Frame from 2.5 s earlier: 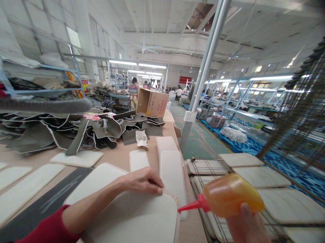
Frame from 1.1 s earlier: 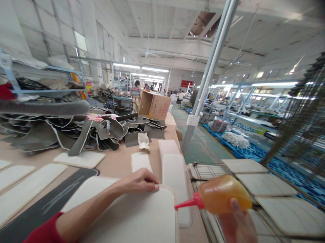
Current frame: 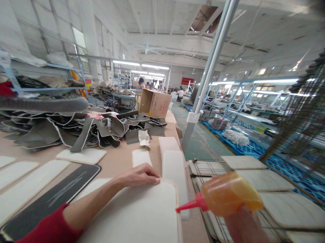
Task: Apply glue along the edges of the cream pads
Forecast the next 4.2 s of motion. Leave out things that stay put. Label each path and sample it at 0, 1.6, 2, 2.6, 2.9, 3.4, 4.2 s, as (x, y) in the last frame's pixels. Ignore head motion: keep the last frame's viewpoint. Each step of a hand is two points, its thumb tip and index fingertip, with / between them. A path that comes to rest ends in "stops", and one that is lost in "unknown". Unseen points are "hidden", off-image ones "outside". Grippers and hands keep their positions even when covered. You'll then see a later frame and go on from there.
amber glue bottle with red nozzle: (227, 194) (237, 204) (236, 200) (233, 193) (227, 186) (222, 186) (215, 185)
large cream pad with rounded corners: (129, 216) (129, 210) (135, 204) (145, 197) (145, 197) (145, 199) (143, 200)
left hand: (163, 183)/(153, 189) (155, 170)/(153, 176) (154, 166)/(152, 171) (155, 161)/(153, 167) (155, 162)/(150, 166) (152, 163)/(148, 168) (152, 163)/(148, 167)
right hand: (237, 199)/(233, 182) (246, 213)/(238, 192) unknown

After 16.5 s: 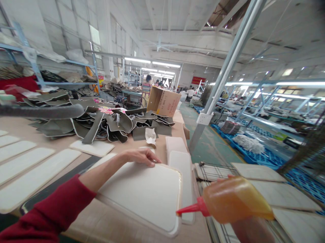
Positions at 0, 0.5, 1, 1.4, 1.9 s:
amber glue bottle with red nozzle: hidden hidden hidden (240, 212) (231, 207)
left hand: (156, 168)/(162, 166) (153, 167)/(160, 165) (150, 164)/(155, 160) stops

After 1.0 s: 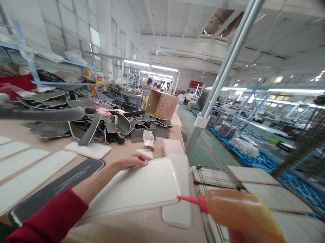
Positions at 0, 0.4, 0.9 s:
amber glue bottle with red nozzle: hidden (236, 213) (227, 208)
large cream pad with rounded corners: (131, 188) (134, 196) (134, 199)

